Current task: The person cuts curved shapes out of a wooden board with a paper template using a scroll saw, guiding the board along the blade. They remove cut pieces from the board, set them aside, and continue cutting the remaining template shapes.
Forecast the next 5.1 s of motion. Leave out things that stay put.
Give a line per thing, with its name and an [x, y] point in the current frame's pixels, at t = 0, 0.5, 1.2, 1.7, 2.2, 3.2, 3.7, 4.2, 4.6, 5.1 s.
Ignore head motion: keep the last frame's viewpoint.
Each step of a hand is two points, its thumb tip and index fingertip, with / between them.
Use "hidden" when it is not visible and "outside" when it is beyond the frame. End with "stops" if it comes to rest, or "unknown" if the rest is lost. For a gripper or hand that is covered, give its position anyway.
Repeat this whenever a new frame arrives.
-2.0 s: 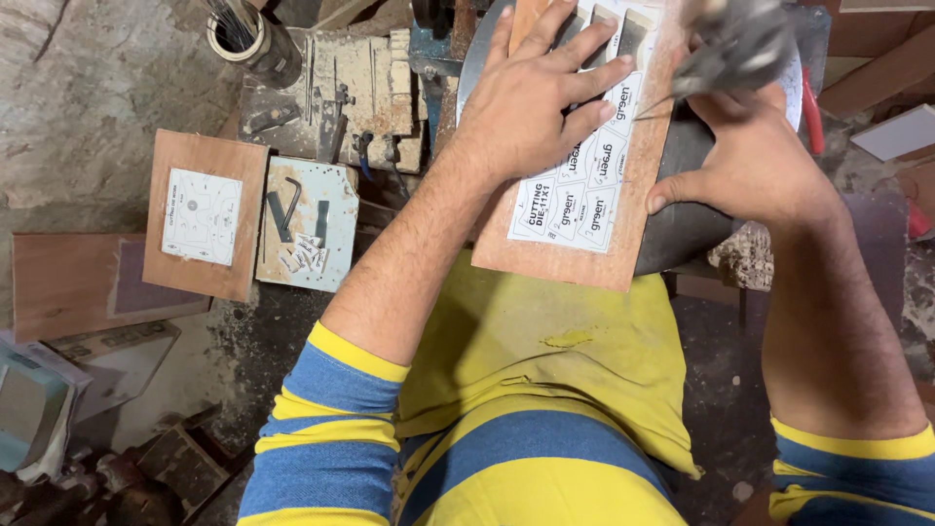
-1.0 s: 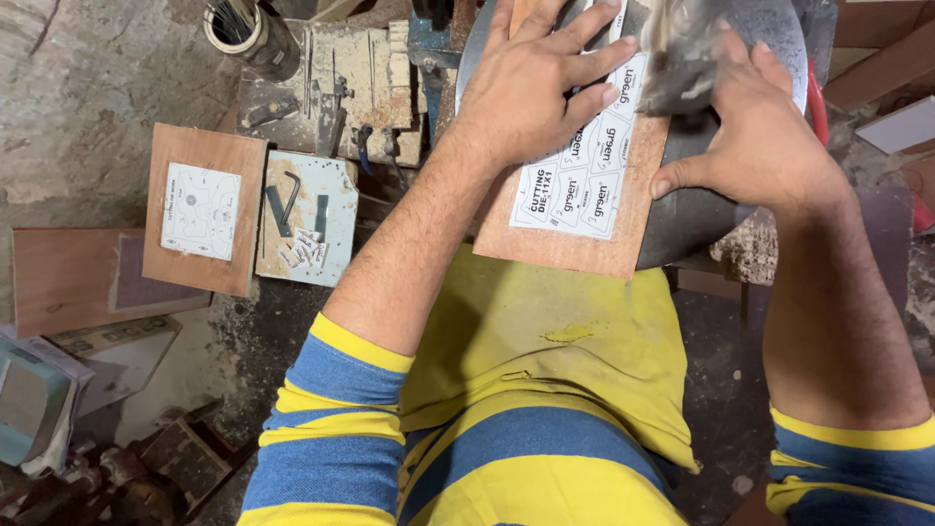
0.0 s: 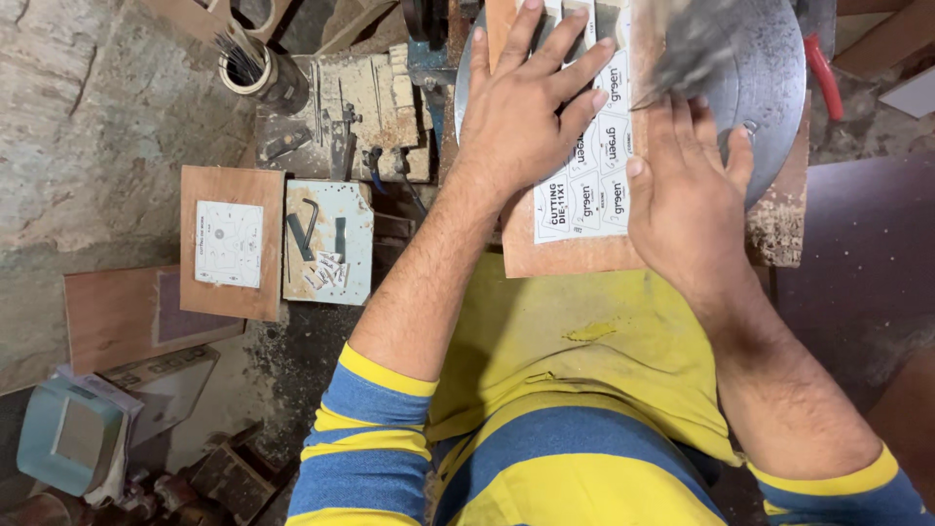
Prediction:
wooden board with paper template: [573, 102] [573, 120] [578, 126] [611, 154] [623, 157] [634, 155] [634, 149] stops
left hand: [598, 99]/[607, 46] [593, 72]/[614, 15] [586, 94]/[601, 36] [577, 118]/[571, 58] [586, 150]/[603, 81] [600, 153]/[595, 90] [604, 143]/[596, 80] stops
right hand: [635, 164]/[660, 98] [651, 157]/[653, 98] [670, 145]/[680, 83] [686, 117]/[718, 69] [699, 100]/[707, 71] [722, 150]/[770, 88] [724, 138]/[770, 73] [722, 126]/[762, 62] [724, 127]/[767, 60] [726, 133]/[768, 65]

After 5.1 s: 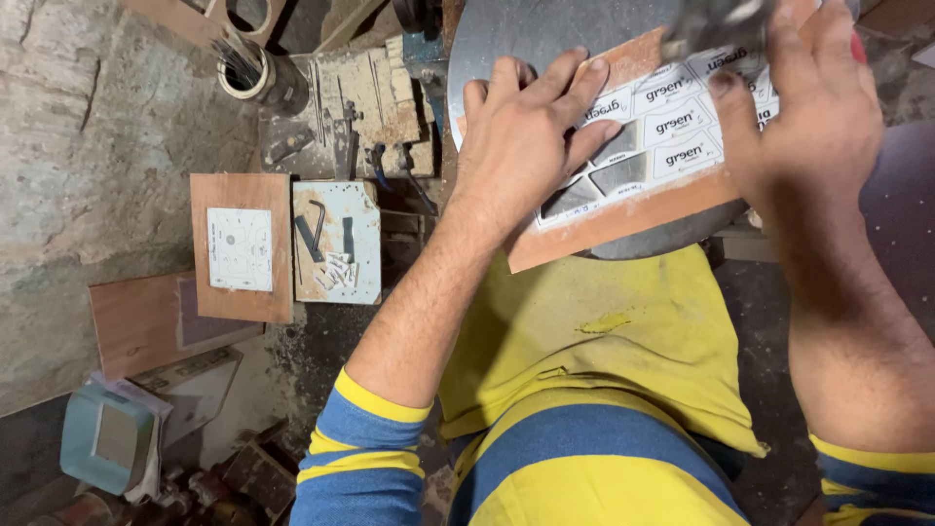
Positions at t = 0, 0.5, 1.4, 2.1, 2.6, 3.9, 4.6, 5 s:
wooden board with paper template: [646, 127] [646, 120] [651, 119] [655, 112] [653, 107] [657, 103] [651, 96] [648, 93]
left hand: [615, 132]/[597, 69] [616, 121]/[600, 55] [615, 115]/[598, 50] [585, 98]/[593, 48] [561, 117]/[587, 53] [572, 141]/[583, 78] [585, 140]/[562, 69] [599, 146]/[559, 79]
right hand: [740, 108]/[784, 33] [741, 92]/[778, 19] [631, 196]/[701, 123] [605, 212]/[687, 116] [623, 213]/[690, 110] [687, 92]/[680, 82] [693, 72]/[668, 64] [686, 70]/[656, 58]

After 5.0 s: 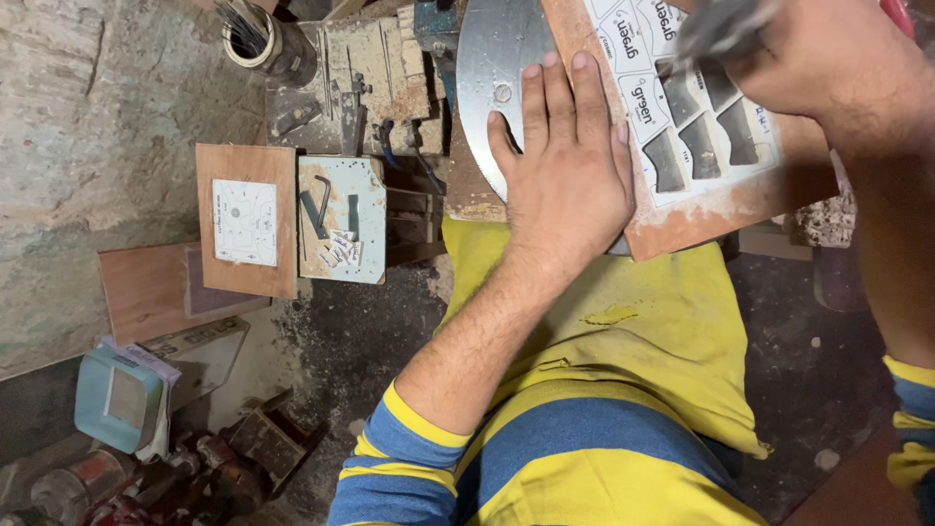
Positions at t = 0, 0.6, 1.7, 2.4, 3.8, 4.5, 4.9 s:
wooden board with paper template: [672, 76] [671, 74] [679, 50] [687, 51] [697, 51] [700, 56] [704, 57]
left hand: [616, 131]/[577, 57] [617, 123]/[576, 50] [608, 103]/[587, 21] [609, 89]/[600, 5] [617, 62]/outside [629, 50]/outside [628, 45]/outside
right hand: [715, 52]/[684, 37] [714, 33]/[701, 19] [721, 35]/[711, 48] [737, 38]/[727, 23] [764, 59]/[746, 15] [769, 66]/[759, 5] [782, 70]/[763, 6]

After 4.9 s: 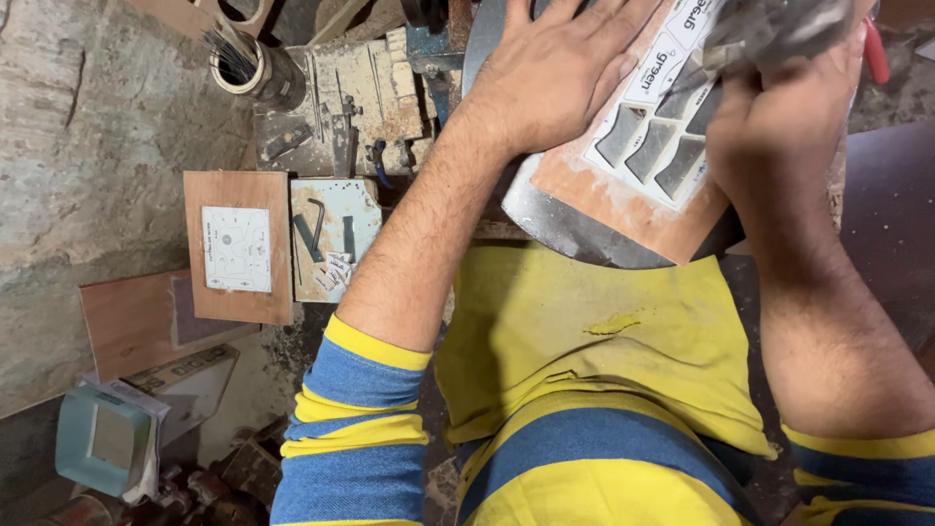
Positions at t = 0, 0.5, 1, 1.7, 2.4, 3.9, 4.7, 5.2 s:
wooden board with paper template: [692, 73] [702, 71] [690, 61] [656, 62] [615, 69] [611, 74] [611, 63] [609, 58]
left hand: [618, 63]/outside [613, 66]/outside [609, 75]/outside [609, 96]/[631, 18] [611, 155]/[622, 58] [632, 170]/[621, 63] [629, 155]/[622, 47] [632, 146]/[621, 40]
right hand: [767, 84]/[746, 24] [667, 184]/[772, 114] [682, 193]/[740, 145] [733, 155]/[769, 46] [753, 84]/[768, 38] [797, 45]/[781, 39] [806, 37]/[784, 31] [809, 36]/[777, 14]

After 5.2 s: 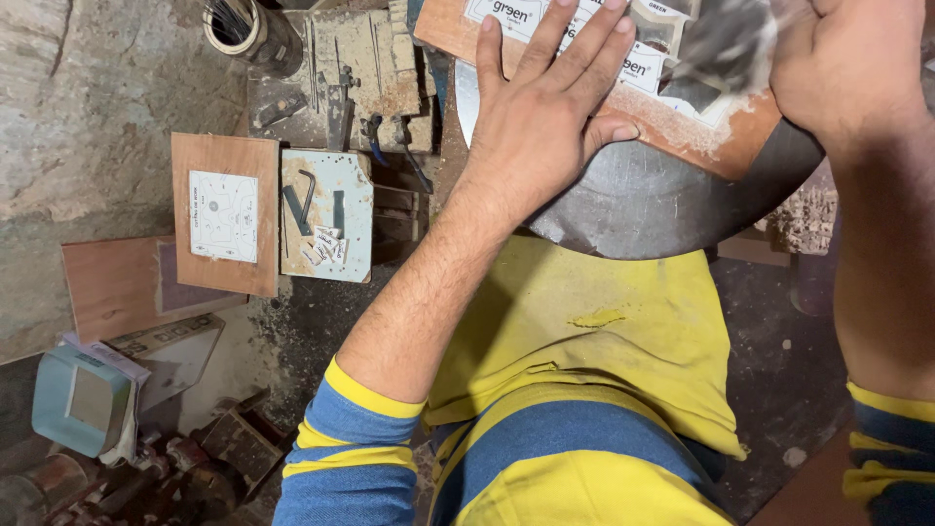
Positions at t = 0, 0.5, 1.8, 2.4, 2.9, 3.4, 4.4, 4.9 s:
wooden board with paper template: [614, 44] [614, 42] [599, 48] [583, 85] [581, 115] [583, 126] [590, 133] [592, 132]
left hand: [630, 137]/[627, 25] [636, 131]/[625, 21] [579, 37]/outside [546, 93]/[524, 9] [598, 116]/outside [610, 125]/outside [624, 117]/outside [627, 114]/outside

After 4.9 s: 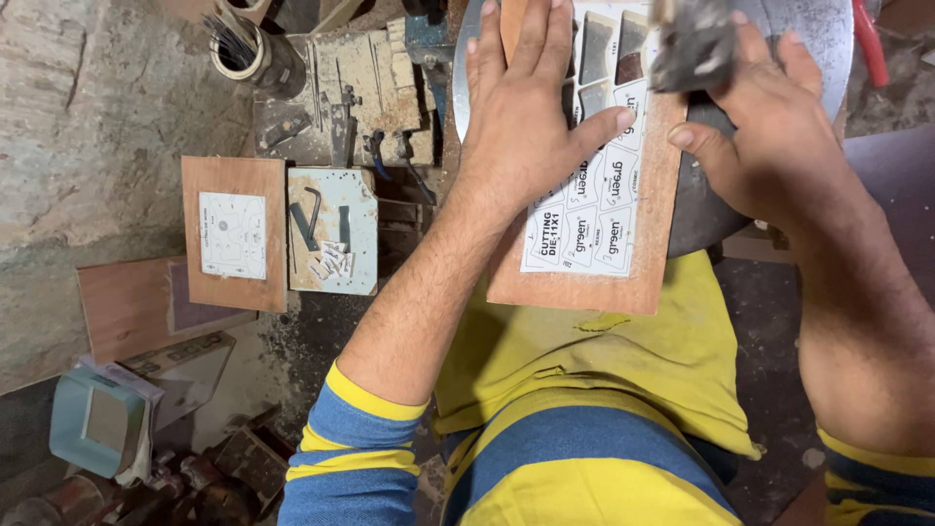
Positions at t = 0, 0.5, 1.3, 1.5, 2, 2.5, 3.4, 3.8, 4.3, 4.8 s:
wooden board with paper template: [589, 139] [591, 133] [592, 122] [594, 120] [600, 129] [603, 124] [597, 113] [595, 127] [593, 116] [594, 112]
left hand: [623, 120]/outside [622, 112]/outside [627, 97]/outside [628, 95]/outside [626, 105]/outside [629, 99]/outside [632, 88]/outside [623, 106]/outside [619, 95]/outside [621, 92]/outside
right hand: [679, 133]/[689, 52] [682, 130]/[690, 48] [682, 114]/[691, 48] [684, 111]/[694, 40] [682, 122]/[693, 54] [690, 116]/[699, 50] [689, 105]/[699, 39] [832, 36]/outside [729, 84]/[740, 35] [734, 180]/[725, 171]

